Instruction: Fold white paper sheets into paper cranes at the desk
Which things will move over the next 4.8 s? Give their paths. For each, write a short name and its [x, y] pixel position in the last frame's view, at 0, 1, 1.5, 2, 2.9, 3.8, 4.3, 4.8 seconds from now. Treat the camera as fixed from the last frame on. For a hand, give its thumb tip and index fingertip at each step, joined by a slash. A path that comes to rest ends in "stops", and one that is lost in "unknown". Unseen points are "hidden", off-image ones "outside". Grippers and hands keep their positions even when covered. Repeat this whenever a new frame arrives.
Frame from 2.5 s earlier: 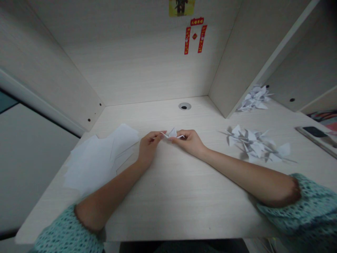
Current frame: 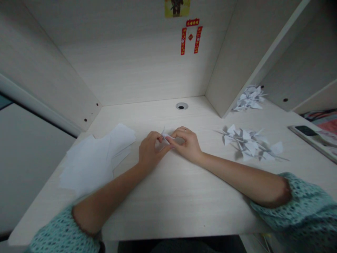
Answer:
left hand: [170, 144]/[162, 143] [165, 138]/[166, 145] [165, 137]/[166, 147] [159, 134]/[161, 146] stops

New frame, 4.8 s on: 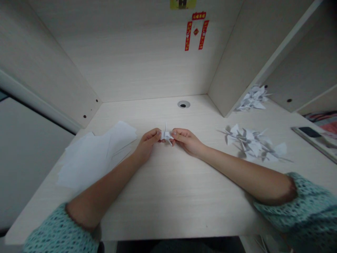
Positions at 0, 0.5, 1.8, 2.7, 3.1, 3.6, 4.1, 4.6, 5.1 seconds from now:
left hand: [163, 132]/[163, 141] [166, 133]/[166, 144] [163, 133]/[163, 142] [165, 133]/[169, 137] [160, 130]/[162, 131] [163, 131]/[163, 135] [167, 134]/[168, 135] stops
right hand: [171, 134]/[172, 142] [171, 131]/[170, 142] [172, 131]/[173, 141] [171, 134]/[172, 143] [172, 135]/[168, 122] [173, 133]/[167, 125] [173, 134]/[168, 128] stops

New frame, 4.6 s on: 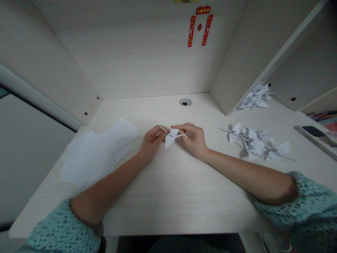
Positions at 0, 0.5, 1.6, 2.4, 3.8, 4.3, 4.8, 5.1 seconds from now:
white paper crane: [172, 136] [172, 137] [166, 129] [169, 131] [170, 133] [167, 132] stops
left hand: [169, 133]/[168, 134] [170, 134]/[169, 135] [162, 128]/[161, 127] [166, 131]/[165, 131] [166, 131]/[165, 129] [164, 130]/[163, 131] stops
right hand: [176, 130]/[171, 129] [176, 131]/[171, 127] [175, 127]/[175, 134] [167, 140]/[169, 142] [167, 144]/[166, 143] [173, 131]/[172, 128] [173, 130]/[174, 132] [173, 130]/[173, 131]

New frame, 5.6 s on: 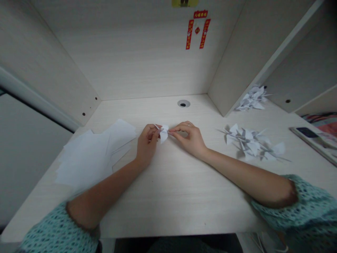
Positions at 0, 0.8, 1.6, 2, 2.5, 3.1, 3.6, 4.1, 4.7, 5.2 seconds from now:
white paper crane: [164, 132] [227, 147] [242, 147] stops
white paper sheet with printed lines: [121, 134] [121, 134] [121, 134] [121, 134] [121, 134] [120, 136] [138, 125] [167, 130] stops
left hand: [161, 130]/[161, 130] [164, 130]/[164, 129] [168, 138]/[170, 139] [170, 138]/[171, 140] [186, 175]/[190, 174] [187, 175]/[189, 175] [175, 150]/[178, 144] [160, 128]/[150, 118] [161, 129]/[159, 124] [157, 128]/[156, 122]
right hand: [170, 133]/[169, 133] [234, 148]/[235, 143] [254, 145]/[248, 143] [225, 136]/[221, 136] [136, 144]/[128, 136] [126, 142]/[127, 143] [153, 123]/[150, 123] [180, 130]/[179, 125] [175, 140]/[174, 132] [178, 138]/[178, 134]

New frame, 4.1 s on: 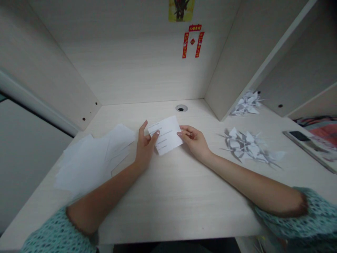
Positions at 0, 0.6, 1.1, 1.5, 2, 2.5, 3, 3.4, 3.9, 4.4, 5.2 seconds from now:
left hand: [158, 133]/[149, 123] [159, 134]/[157, 129] [156, 133]/[154, 127] [157, 134]/[155, 127] [166, 139]/[162, 127] [165, 137]/[161, 129] stops
right hand: [178, 134]/[177, 130] [173, 145]/[172, 137] [176, 142]/[176, 139] [177, 137]/[178, 140] [176, 138]/[175, 133] [176, 138]/[172, 133] [176, 141]/[170, 131] [174, 140]/[170, 133] stops

